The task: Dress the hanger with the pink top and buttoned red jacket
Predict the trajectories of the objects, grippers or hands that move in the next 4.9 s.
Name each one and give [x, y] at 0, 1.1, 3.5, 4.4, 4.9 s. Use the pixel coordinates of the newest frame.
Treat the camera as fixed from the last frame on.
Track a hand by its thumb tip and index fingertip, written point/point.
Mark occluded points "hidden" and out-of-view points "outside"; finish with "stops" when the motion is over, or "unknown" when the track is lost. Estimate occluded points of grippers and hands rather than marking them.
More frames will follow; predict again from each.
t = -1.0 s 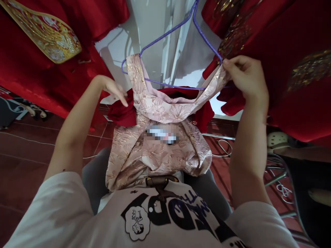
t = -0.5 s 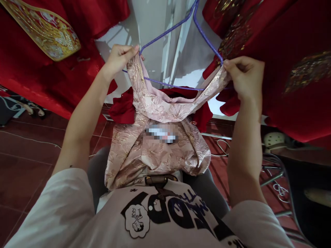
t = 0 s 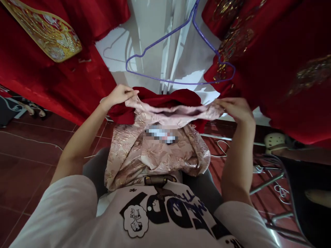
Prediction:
pink brocade top: [160, 146] [162, 147] [163, 123] [159, 121] [160, 121]
red jacket with flower buttons: [163, 99] [163, 99] [163, 99] [163, 99] [141, 100]
left hand: [140, 92]/[132, 99] [181, 107]/[177, 109] unknown
right hand: [211, 97]/[217, 104] [254, 88]/[250, 91] [228, 56]/[229, 65] [224, 59]/[224, 69] [226, 58]/[225, 68]

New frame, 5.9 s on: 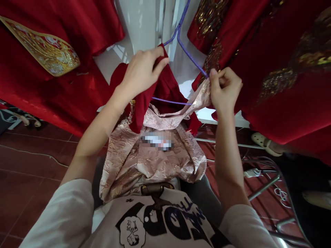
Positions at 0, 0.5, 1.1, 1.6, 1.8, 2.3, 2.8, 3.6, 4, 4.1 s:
pink brocade top: [158, 150] [153, 160] stops
red jacket with flower buttons: [153, 86] [152, 84] [163, 79] [166, 83] [164, 83] [165, 84] [163, 85] stops
purple wire hanger: [175, 65] [176, 45] stops
left hand: [170, 57]/[156, 64] [153, 70]/[139, 76] [155, 69]/[150, 71] [155, 70]/[149, 75] [155, 70]/[151, 75] [171, 89]/[166, 91] [166, 96]/[166, 87] [167, 99]/[168, 101] stops

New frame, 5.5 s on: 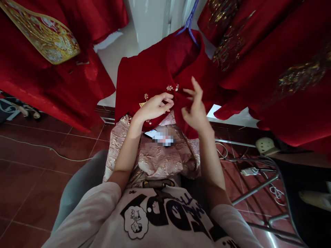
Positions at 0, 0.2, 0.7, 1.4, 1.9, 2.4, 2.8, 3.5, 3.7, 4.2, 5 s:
left hand: [171, 105]/[175, 99] [172, 108]/[176, 95] [153, 95]/[155, 100] [147, 96]/[147, 97] [151, 102]/[152, 101] [147, 107]/[150, 102] [148, 106]/[151, 100] [148, 100]/[151, 97] [148, 102]/[151, 99] [148, 122]/[154, 119] [146, 123]/[152, 124]
right hand: [183, 107]/[186, 81] [201, 102]/[202, 86] [192, 118]/[195, 102] [179, 129]/[179, 115] [161, 125]/[167, 118] [155, 116]/[164, 115] [153, 104]/[161, 98] [155, 101]/[158, 96] [155, 102]/[158, 97] [169, 116]/[168, 117] [159, 123]/[163, 121]

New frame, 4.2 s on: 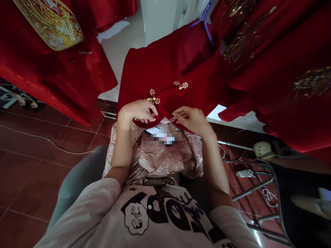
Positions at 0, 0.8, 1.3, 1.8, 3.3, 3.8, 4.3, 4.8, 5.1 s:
left hand: [151, 118]/[156, 116] [148, 120]/[155, 121] [151, 119]/[152, 118] [148, 118]/[150, 118] [147, 119]/[151, 120] [154, 117]/[153, 115] [156, 116]/[154, 114] [156, 118]/[152, 114] [157, 118]/[154, 114]
right hand: [173, 114]/[172, 115] [162, 120]/[166, 119] [156, 116]/[158, 117] [156, 116]/[157, 118] [155, 122]/[159, 120] [157, 118]/[163, 117] stops

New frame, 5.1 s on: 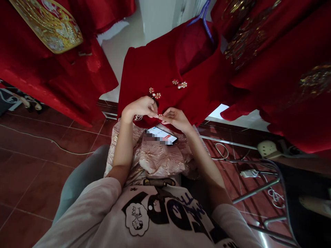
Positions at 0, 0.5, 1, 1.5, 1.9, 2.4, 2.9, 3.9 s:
red jacket with flower buttons: [170, 76] [171, 77] [171, 77] [174, 78] [177, 80] [176, 80] [175, 80] [178, 70]
left hand: [158, 118]/[155, 115] [159, 88]/[158, 96] [161, 100]/[156, 102] [181, 89]/[184, 82] [183, 85]/[184, 87] [182, 84]/[186, 85] [181, 83]/[185, 87] [158, 72]/[151, 36]
right hand: [159, 119]/[165, 117] [166, 125]/[173, 122] [169, 129]/[176, 125] [189, 129]/[198, 126] [192, 127]/[200, 125] [188, 128]/[196, 124] [187, 127]/[195, 124] [177, 63]/[193, 58]

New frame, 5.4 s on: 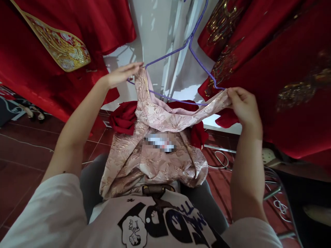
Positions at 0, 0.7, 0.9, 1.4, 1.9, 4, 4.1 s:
pink brocade top: [159, 132] [160, 135] [157, 152] [160, 154] [159, 155] [159, 132] [160, 132]
purple wire hanger: [180, 72] [179, 72] [179, 72] [181, 72] [186, 75] [183, 70] [182, 71]
left hand: [140, 76]/[142, 75] [131, 78]/[121, 91] [144, 98]/[137, 107] [181, 111]/[179, 112] [179, 115]/[177, 120] [121, 74]/[124, 86] [125, 70]/[128, 80]
right hand: [226, 93]/[224, 95] [237, 105]/[222, 106] [211, 106]/[208, 117] [219, 105]/[220, 112] [250, 105]/[245, 110] [226, 72]/[225, 85] [222, 74]/[222, 86]

